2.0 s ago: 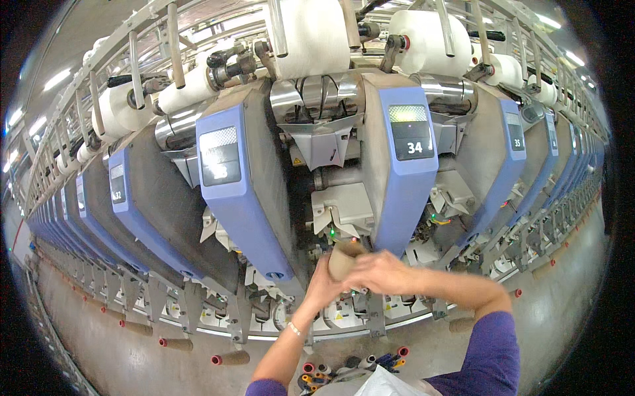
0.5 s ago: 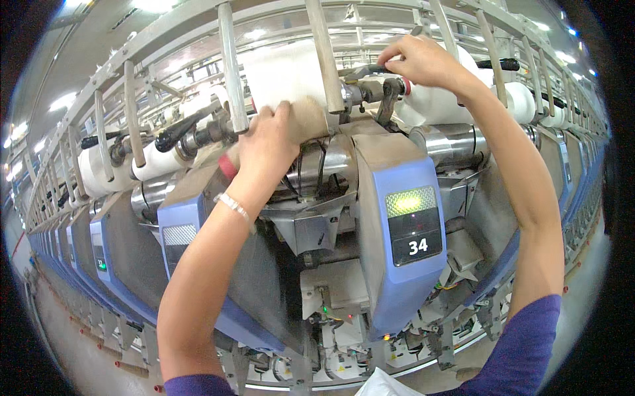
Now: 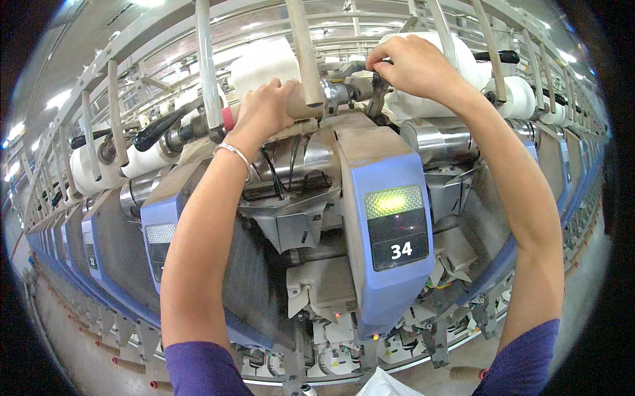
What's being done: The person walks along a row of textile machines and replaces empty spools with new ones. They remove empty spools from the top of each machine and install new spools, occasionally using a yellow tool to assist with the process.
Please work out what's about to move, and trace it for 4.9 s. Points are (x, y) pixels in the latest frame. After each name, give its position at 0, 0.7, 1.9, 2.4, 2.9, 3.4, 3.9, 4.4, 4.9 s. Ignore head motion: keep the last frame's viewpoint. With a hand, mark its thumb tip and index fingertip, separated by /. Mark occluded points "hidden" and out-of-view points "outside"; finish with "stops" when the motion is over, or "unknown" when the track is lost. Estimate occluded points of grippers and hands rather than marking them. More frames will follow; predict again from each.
brown cardboard cone with red tip: (273, 107) (285, 105) (270, 120) hidden hidden hidden hidden hidden hidden
left hand: (286, 117)/(292, 87) (296, 118)/(297, 82) outside outside unknown
right hand: (385, 65)/(377, 65) (377, 58)/(372, 60) (368, 336)/(376, 332) (379, 324)/(386, 328) (283, 372)/(292, 376) (112, 395)/(115, 395) unknown

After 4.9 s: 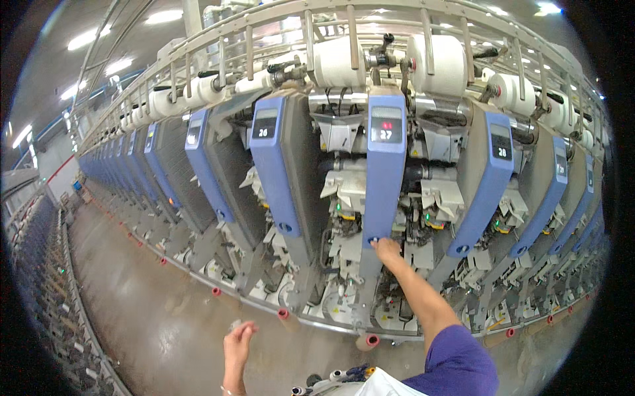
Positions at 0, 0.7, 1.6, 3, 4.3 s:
left hand: (253, 330)/(255, 326) (349, 76)/(335, 59) (344, 60)/(333, 47) (335, 178)/(335, 179) (123, 280)/(126, 283)
right hand: (371, 244)/(380, 250) (377, 251)/(369, 256) (378, 252)/(369, 258) (379, 260)/(385, 263) (174, 271)/(171, 273)

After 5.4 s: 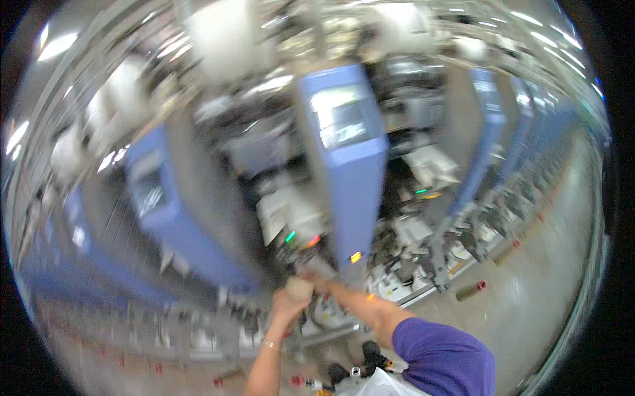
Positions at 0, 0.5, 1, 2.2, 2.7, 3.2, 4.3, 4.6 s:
brown cardboard cone with red tip: (298, 291) (297, 270) (296, 257) (232, 58) (221, 69) (221, 69) hidden hidden
spool cradle arm with black handle: hidden outside outside (287, 11) (276, 25) hidden hidden hidden
left hand: (309, 303)/(298, 295) (312, 282)/(298, 265) (310, 278)/(282, 244) (229, 72)/(233, 38) (248, 135)/(245, 134) (335, 255)/(338, 250) unknown
right hand: (299, 285)/(296, 277) (305, 294)/(305, 289) (311, 227)/(299, 216) (283, 12)/(283, 8) (274, 26)/(274, 24) (399, 269)/(398, 253) outside outside

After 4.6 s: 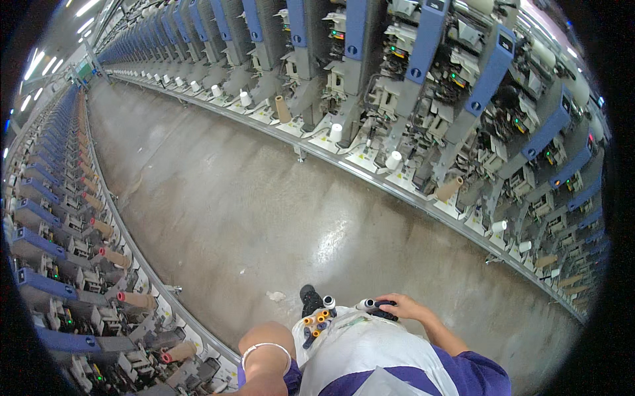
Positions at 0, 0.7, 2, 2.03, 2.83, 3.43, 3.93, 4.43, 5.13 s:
yellow plastic tube: hidden hidden hidden hidden (537, 278) (550, 267) (537, 207) (524, 196) (545, 241)
right hand: (380, 308)/(375, 300) (350, 221)/(347, 218) (469, 292)/(468, 291) (472, 293)/(471, 291) (537, 281)/(537, 278) (551, 270)/(550, 269) (539, 211)/(538, 212) (525, 199)/(524, 201) (551, 251)/(547, 253)

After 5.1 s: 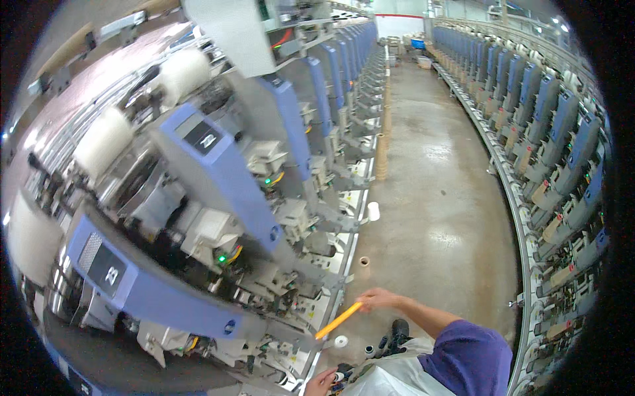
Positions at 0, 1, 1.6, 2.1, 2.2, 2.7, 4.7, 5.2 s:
yellow plastic tube: (339, 320) (490, 180) (422, 107) (354, 118) (351, 123) (380, 91) (438, 79) (402, 60)
left hand: (335, 374)/(334, 366) (452, 175)/(452, 178) (426, 126)/(424, 128) (404, 124)/(397, 123) (404, 127)/(397, 126) (398, 110)/(393, 111) (411, 56)/(411, 57) (404, 53)/(403, 54)
right hand: (360, 299)/(359, 304) (490, 163)/(488, 167) (426, 105)/(425, 108) (354, 118)/(352, 119) (350, 123)/(349, 124) (381, 86)/(381, 91) (438, 79)/(439, 78) (402, 58)/(403, 60)

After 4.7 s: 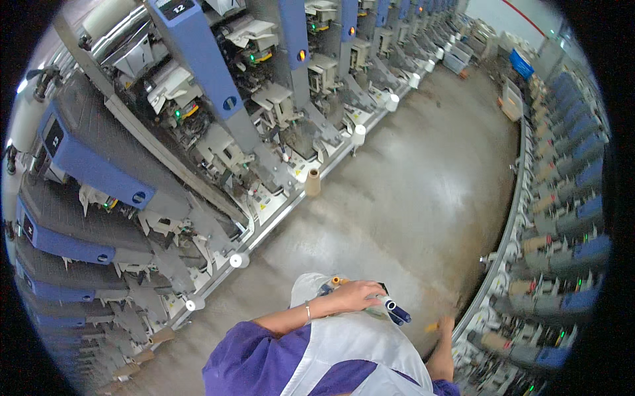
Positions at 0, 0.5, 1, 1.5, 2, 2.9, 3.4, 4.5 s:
yellow plastic tube: (435, 326) (430, 152) (350, 82) (340, 85) (322, 116) (233, 319) (215, 338) (161, 387)
left hand: (379, 302)/(383, 292) (411, 200)/(406, 197) (369, 186)/(365, 185) (376, 184)/(369, 185) (364, 214)/(356, 213) (242, 352)/(237, 351) (205, 371)/(206, 362) (160, 392)/(165, 387)
right hand: (437, 325)/(441, 324) (436, 147)/(435, 152) (351, 81)/(350, 81) (341, 82)/(340, 83) (329, 94)/(327, 100) (236, 318)/(240, 319) (217, 339)/(220, 337) (161, 387)/(164, 385)

